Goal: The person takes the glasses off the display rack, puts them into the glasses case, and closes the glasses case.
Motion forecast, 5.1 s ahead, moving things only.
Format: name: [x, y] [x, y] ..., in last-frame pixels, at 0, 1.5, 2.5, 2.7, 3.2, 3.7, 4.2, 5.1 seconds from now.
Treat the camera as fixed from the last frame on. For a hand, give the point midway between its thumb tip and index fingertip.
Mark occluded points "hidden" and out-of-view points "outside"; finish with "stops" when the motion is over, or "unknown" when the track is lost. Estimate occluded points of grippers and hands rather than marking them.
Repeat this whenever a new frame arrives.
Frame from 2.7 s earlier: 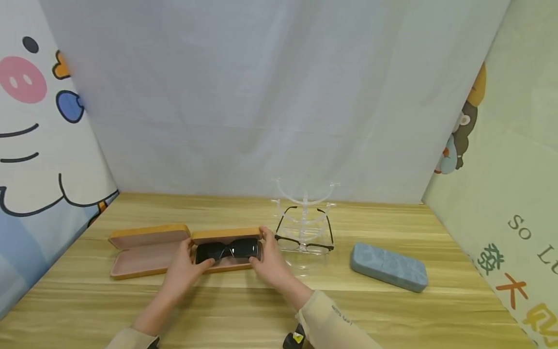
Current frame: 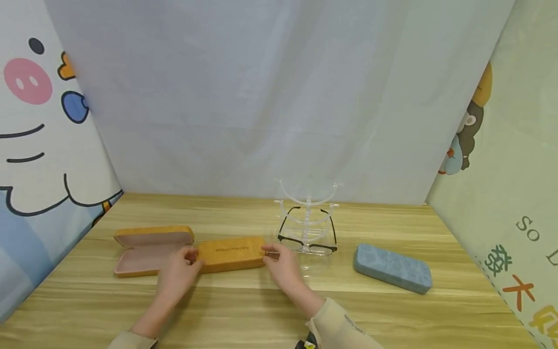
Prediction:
black half-rim glasses: [307, 245] [307, 245] [306, 245] [306, 244] [305, 240] [304, 235] [304, 233] [302, 221]
left hand: [203, 250] [276, 235] [282, 233] [280, 232] [275, 228] [272, 225] [269, 224] [262, 213]
right hand: [260, 249] [323, 243] [324, 242] [326, 240] [326, 237] [327, 234] [329, 229] [333, 217]

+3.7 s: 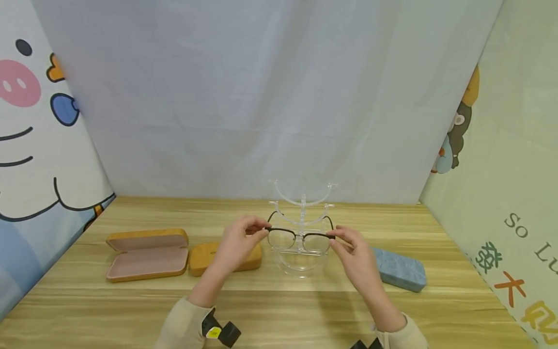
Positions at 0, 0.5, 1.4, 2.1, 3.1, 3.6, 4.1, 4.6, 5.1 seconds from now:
black half-rim glasses: [299, 236] [299, 234] [297, 222] [296, 218] [295, 220] [296, 221] [294, 221] [278, 226] [244, 235]
left hand: [267, 226] [265, 226] [257, 215] [257, 213] [259, 213] [260, 215] [258, 213] [243, 218] [216, 223]
right hand: [322, 234] [324, 229] [327, 217] [326, 212] [323, 214] [323, 216] [322, 216] [306, 223] [277, 234]

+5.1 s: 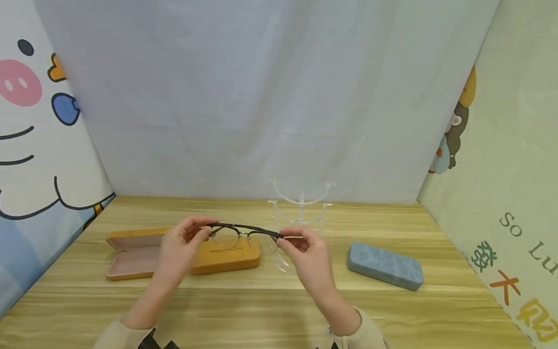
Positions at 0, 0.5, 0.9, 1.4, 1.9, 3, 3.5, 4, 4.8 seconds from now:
black half-rim glasses: [243, 234] [216, 235] [189, 238] [173, 240] [158, 246] [146, 256] stops
left hand: [215, 222] [188, 224] [162, 228] [146, 230] [132, 237] [123, 249] [131, 248] unknown
right hand: [275, 233] [247, 231] [223, 234] [208, 234] [193, 241] [170, 248] [171, 246] [177, 242] [178, 242]

